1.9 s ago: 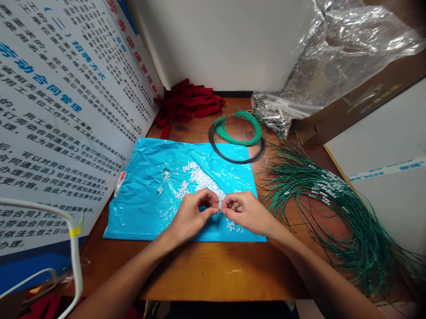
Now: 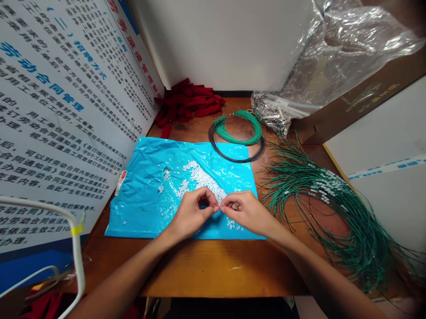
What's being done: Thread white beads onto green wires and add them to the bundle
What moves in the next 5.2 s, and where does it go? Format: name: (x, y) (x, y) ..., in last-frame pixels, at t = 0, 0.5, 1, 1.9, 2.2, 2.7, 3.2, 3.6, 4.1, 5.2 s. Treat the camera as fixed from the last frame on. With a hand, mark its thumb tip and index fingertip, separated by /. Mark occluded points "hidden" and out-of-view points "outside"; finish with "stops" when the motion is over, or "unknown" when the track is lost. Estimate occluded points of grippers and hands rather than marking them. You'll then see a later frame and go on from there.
left hand: (220, 207)/(217, 207) (212, 211)/(213, 211) (216, 207)/(216, 209) (220, 207)/(219, 205) stops

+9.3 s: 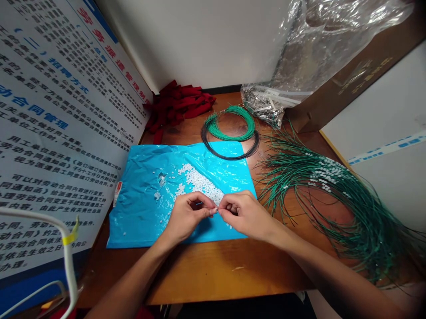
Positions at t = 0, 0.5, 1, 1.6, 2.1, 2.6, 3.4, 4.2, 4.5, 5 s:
thin green wire: (218, 208) (218, 208) (218, 205) (216, 205) (217, 206) (226, 189) (229, 190) (225, 192) (229, 184) (215, 203)
left hand: (218, 210)/(213, 210) (216, 209)/(216, 212) (216, 207)/(213, 207) (214, 204)/(213, 204) (212, 203)/(213, 202) (172, 178)/(167, 173) (173, 178)/(168, 175) (175, 181)/(166, 178) (179, 181)/(170, 180) (213, 201)/(210, 204)
right hand: (220, 211)/(222, 217) (219, 210)/(220, 216) (222, 207)/(221, 212) (219, 206)/(219, 210) (220, 208)/(219, 211) (259, 193)/(256, 197) (260, 186)/(256, 189) (267, 169)/(263, 173) (260, 178)/(256, 176) (215, 205)/(215, 207)

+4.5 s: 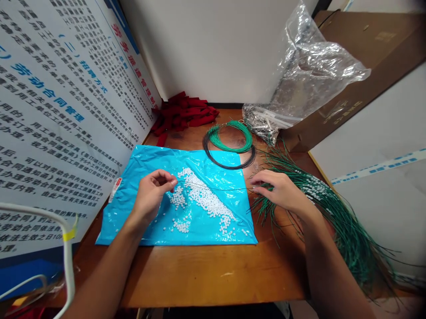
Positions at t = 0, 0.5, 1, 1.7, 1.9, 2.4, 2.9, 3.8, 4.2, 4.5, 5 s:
thin green wire: (226, 190) (212, 206) (213, 206) (213, 209) (213, 210) (213, 210) (214, 211) (219, 212) stops
left hand: (180, 182)/(172, 180) (210, 203)/(207, 207) (212, 207)/(209, 205) (212, 209)/(210, 208) (210, 211)/(211, 209) (211, 209)/(210, 208) (210, 211)/(209, 209) (212, 210)/(213, 211) (216, 213)/(215, 212) stops
right hand: (255, 187)/(251, 185) (212, 208)/(211, 210) (214, 206)/(213, 211) (215, 211)/(213, 215) (216, 212)/(213, 216) (216, 211)/(212, 215) (217, 212)/(214, 214) (221, 215)/(221, 217) stops

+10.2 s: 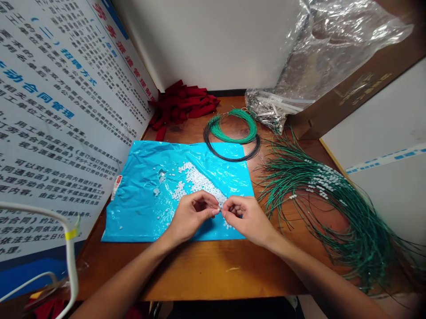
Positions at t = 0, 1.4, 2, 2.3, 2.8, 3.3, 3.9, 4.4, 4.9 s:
left hand: (222, 211)/(218, 207) (218, 212)/(221, 213) (217, 208)/(217, 207) (217, 209)/(217, 207) (217, 208)/(217, 206) (217, 208)/(217, 206) (218, 209)/(217, 208) (212, 203)/(213, 203) (217, 207)/(217, 202)
right hand: (224, 213)/(224, 218) (223, 213)/(224, 219) (222, 209)/(221, 212) (223, 211)/(221, 213) (222, 210)/(219, 213) (221, 211)/(218, 207) (220, 211)/(218, 208) (225, 210)/(220, 210) (223, 209)/(218, 205)

